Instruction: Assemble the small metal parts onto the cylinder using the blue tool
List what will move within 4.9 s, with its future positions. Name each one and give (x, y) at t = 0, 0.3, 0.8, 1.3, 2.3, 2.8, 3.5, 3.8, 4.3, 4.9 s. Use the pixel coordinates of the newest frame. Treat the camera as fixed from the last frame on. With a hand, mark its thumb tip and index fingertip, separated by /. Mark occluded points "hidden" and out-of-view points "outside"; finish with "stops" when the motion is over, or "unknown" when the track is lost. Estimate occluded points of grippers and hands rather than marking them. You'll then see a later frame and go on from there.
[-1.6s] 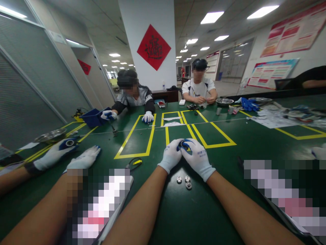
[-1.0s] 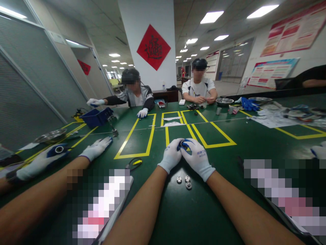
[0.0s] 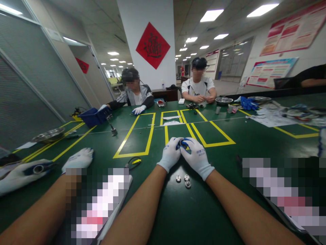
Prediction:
right hand: (182, 146)/(182, 142) (182, 146)/(181, 142) (182, 146)/(181, 142) (183, 146)/(181, 141) (186, 144)/(185, 140) (185, 145)/(184, 144) (182, 145)/(182, 146) (181, 147)/(181, 147) (187, 141)/(184, 146) (186, 141)/(185, 146)

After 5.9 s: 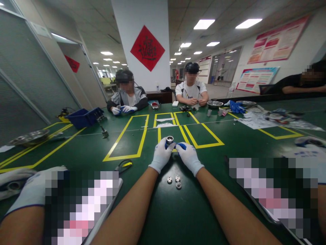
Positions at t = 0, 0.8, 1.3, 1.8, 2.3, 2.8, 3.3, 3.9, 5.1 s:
dark metal cylinder fitting: (170, 142) (170, 141) (172, 142) (179, 142) (178, 143) (178, 143) (179, 143) (183, 142) (179, 143)
left hand: (174, 143)/(172, 141) (174, 143)/(172, 141) (173, 145)/(173, 140) (176, 149)/(175, 139) (173, 148)/(174, 148) (173, 147)/(174, 147) (174, 148)/(174, 148) (174, 145)/(163, 131) (145, 132)/(140, 130)
right hand: (176, 144)/(175, 148) (179, 143)/(176, 146) (175, 145)/(177, 139) (177, 143)/(178, 140) (176, 145)/(178, 141) (176, 146)/(179, 141) (176, 146)/(180, 143) (179, 144)/(183, 141) (175, 145)/(179, 143)

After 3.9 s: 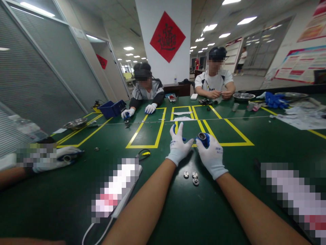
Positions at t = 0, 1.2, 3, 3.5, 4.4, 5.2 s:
dark metal cylinder fitting: (202, 137) (198, 138) (219, 135) (204, 139) (194, 144) (208, 138)
left hand: (192, 139)/(181, 124) (162, 124)/(158, 122) unknown
right hand: (198, 138)/(202, 136) (194, 139)/(198, 137) (213, 135)/(220, 131) (199, 142)/(204, 137) (191, 146)/(194, 143) (203, 138)/(207, 136)

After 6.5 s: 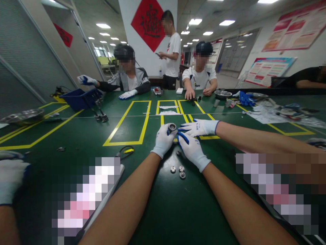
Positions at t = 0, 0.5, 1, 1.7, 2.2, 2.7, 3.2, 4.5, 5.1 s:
dark metal cylinder fitting: (172, 128) (173, 129) (174, 130) (177, 132) (178, 135) stops
left hand: (176, 131)/(174, 126) (176, 131)/(174, 126) (177, 133)/(176, 126) (178, 135)/(178, 128) (179, 137)/(182, 131) stops
right hand: (179, 136)/(177, 135) (177, 139)/(175, 137) (186, 134)/(182, 133) (183, 134)/(181, 135) stops

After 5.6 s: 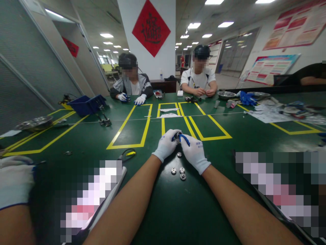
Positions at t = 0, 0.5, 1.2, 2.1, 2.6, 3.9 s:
dark metal cylinder fitting: (179, 136) (179, 136) (179, 137) (179, 136) (185, 135) (190, 135)
left hand: (179, 138)/(181, 132) (179, 139)/(181, 132) (179, 139)/(182, 132) (179, 139)/(181, 130) (180, 140)/(179, 132) (165, 131)/(165, 124)
right hand: (182, 137)/(179, 137) (182, 138)/(179, 137) (182, 138)/(178, 138) (184, 136)/(182, 133) (186, 134)/(189, 131) (187, 135)/(191, 132)

